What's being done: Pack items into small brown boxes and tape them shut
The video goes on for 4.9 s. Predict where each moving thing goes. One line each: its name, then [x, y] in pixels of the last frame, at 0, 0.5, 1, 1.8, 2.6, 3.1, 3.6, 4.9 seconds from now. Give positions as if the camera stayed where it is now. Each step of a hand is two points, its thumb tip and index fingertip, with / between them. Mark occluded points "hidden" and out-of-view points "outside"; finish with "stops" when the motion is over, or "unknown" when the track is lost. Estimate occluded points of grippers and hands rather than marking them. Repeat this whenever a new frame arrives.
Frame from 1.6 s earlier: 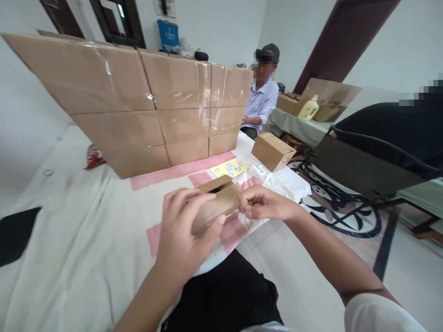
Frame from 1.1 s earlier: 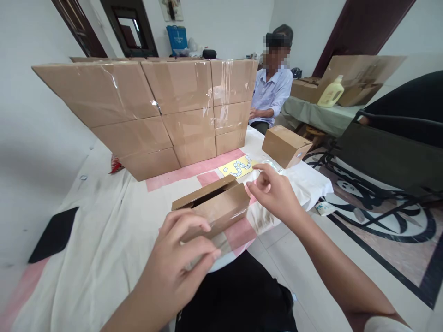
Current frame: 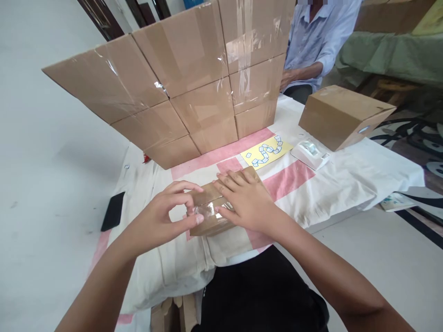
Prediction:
small brown cardboard box with glossy tape: [223, 203] [223, 201] [224, 201] [224, 202] [227, 201] [226, 202] [222, 203] [269, 225]
strip of clear tape: [199, 211] [199, 206] [194, 199] [193, 210] [196, 203] [196, 198] [194, 192] hidden
left hand: [199, 215]/[186, 220] [204, 199]/[190, 209] [193, 192]/[184, 200] [192, 207]/[177, 203] [198, 202]/[188, 197] [198, 205]/[191, 196] [198, 191]/[190, 198] [261, 216]/[255, 194]
right hand: [216, 208]/[214, 183] [216, 207]/[214, 184] [218, 206]/[215, 185] [217, 206]/[214, 186] [216, 204]/[213, 185] [214, 204]/[212, 185] [213, 204]/[212, 184] [299, 273]/[281, 209]

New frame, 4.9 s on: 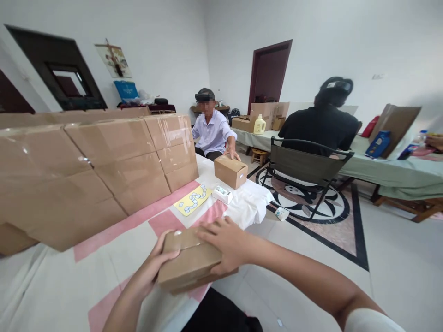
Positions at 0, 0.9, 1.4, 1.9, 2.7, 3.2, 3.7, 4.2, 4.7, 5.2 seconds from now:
small brown cardboard box with glossy tape: [195, 258] [247, 180] [215, 165] stops
small brown cardboard box: outside outside outside outside [1, 205] outside [114, 233] [124, 242] [112, 249] [84, 264]
red snack packet: outside outside outside outside outside outside outside [19, 231] [120, 243] [87, 273]
left hand: [178, 245]/[176, 231] [254, 247]/[255, 242] unknown
right hand: [209, 278]/[193, 234] [242, 178]/[246, 168] [206, 160]/[213, 155] [167, 175]/[170, 172] outside outside [120, 243]/[129, 248] [136, 274]/[146, 271] [129, 286]/[146, 278] [142, 236]/[145, 243]

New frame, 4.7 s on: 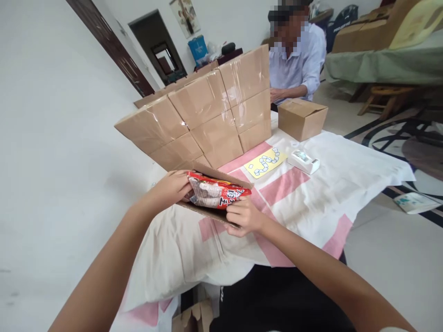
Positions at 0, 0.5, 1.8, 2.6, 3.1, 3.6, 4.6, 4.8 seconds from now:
small brown cardboard box: [211, 196] [197, 199] [210, 178] [213, 189] [217, 187] [219, 186] stops
red snack packet: [215, 192] [200, 199] [211, 177] hidden hidden hidden hidden hidden
left hand: [193, 183]/[199, 185] [190, 209]/[185, 206] unknown
right hand: [225, 225]/[235, 224] [229, 192]/[231, 197] [233, 188]/[235, 183] [239, 178]/[234, 172] [334, 161]/[328, 164] [306, 157]/[311, 161] stops

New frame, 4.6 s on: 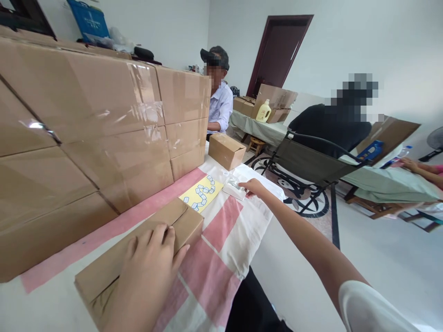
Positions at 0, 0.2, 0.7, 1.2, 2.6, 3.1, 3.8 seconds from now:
small brown cardboard box: [142, 258] [141, 257] [143, 256] [145, 254] [147, 253] [151, 243] hidden
right hand: [238, 185]/[245, 189] [238, 185]/[244, 189] [241, 183]/[248, 189] [242, 191]/[249, 191] [245, 191]/[248, 193] stops

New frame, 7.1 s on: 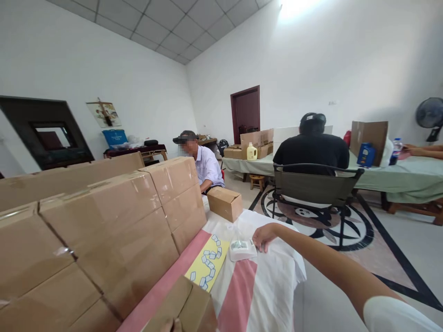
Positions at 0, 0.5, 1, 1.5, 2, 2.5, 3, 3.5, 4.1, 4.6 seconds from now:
strip of clear tape: hidden hidden hidden [167, 309] outside outside outside outside [174, 319] [172, 328]
right hand: [259, 250]/[257, 247] [260, 251]/[258, 245] [240, 226]/[244, 225] [168, 306]/[173, 303] outside [156, 325]/[152, 312] [166, 320]/[153, 320] [179, 303]/[170, 321] [189, 290]/[183, 310] [189, 290]/[184, 310]

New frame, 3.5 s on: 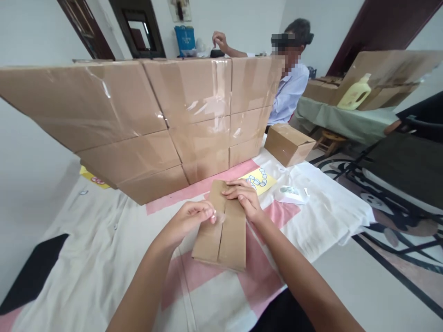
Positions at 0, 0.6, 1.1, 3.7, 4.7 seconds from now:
small brown cardboard box: [223, 227] [229, 226] [231, 227] [259, 302] [212, 308]
strip of clear tape: [219, 218] [231, 202] [228, 206] [256, 310] [205, 299]
left hand: [215, 206]/[212, 223] [233, 202]/[226, 213] [230, 205]/[218, 214] [213, 259]/[227, 267] outside
right hand: [239, 195]/[228, 202] [248, 192]/[238, 201] [248, 192]/[239, 202] [315, 283]/[312, 278] outside/[248, 286]

